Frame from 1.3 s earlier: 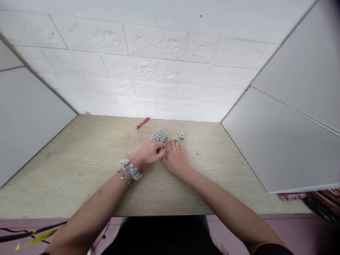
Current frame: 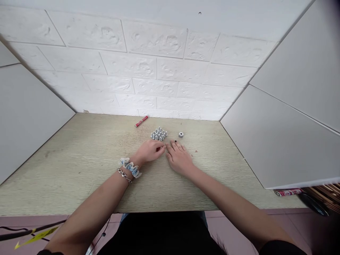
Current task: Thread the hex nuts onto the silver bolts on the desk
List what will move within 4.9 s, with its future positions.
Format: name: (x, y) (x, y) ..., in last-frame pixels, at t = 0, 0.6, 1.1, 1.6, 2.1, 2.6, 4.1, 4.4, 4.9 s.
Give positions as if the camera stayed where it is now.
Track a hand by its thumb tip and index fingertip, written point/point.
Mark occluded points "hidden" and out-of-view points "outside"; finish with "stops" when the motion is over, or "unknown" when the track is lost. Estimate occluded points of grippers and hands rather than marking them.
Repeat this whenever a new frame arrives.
left hand: (165, 147)/(160, 153) (165, 147)/(160, 153) (165, 147)/(161, 153) (166, 147)/(161, 153) (165, 147)/(160, 153) (151, 134)/(153, 140) (164, 143)/(166, 140) stops

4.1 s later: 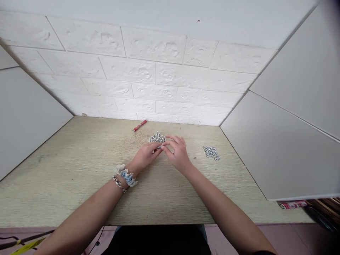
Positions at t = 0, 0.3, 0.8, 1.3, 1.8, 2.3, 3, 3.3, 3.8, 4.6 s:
right hand: (163, 146)/(162, 143) (179, 140)/(179, 136) (182, 138)/(186, 134) (177, 141)/(180, 139) (178, 141)/(179, 139) (178, 141)/(180, 140) (179, 141)/(179, 140) (179, 140)/(179, 140) (179, 141)/(179, 139) (179, 144)/(177, 135)

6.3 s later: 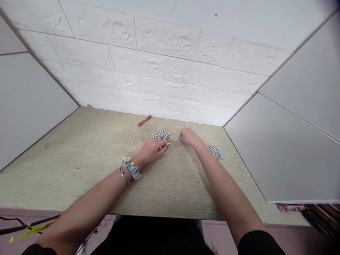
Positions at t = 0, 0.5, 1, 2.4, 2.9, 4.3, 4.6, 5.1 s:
large round silver nut: (183, 137) (183, 137) hidden (178, 143) (180, 148) (176, 152) stops
silver bolt: (167, 145) (167, 144) (171, 144) (174, 154) stops
left hand: (169, 147)/(170, 145) (169, 147)/(170, 145) (175, 147)/(173, 154) (175, 157)/(177, 159) (177, 158)/(178, 158) (175, 157)/(173, 161) stops

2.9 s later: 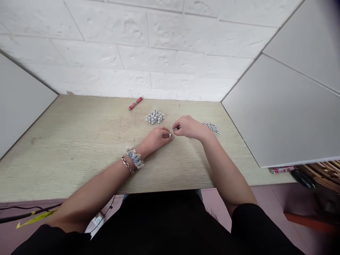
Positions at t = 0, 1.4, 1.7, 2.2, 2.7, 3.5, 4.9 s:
right hand: (179, 133)/(177, 137) (175, 135)/(173, 139) (175, 135)/(173, 140) (174, 135)/(172, 139) (175, 135)/(172, 139) (174, 136)/(171, 139) (183, 129)/(184, 132)

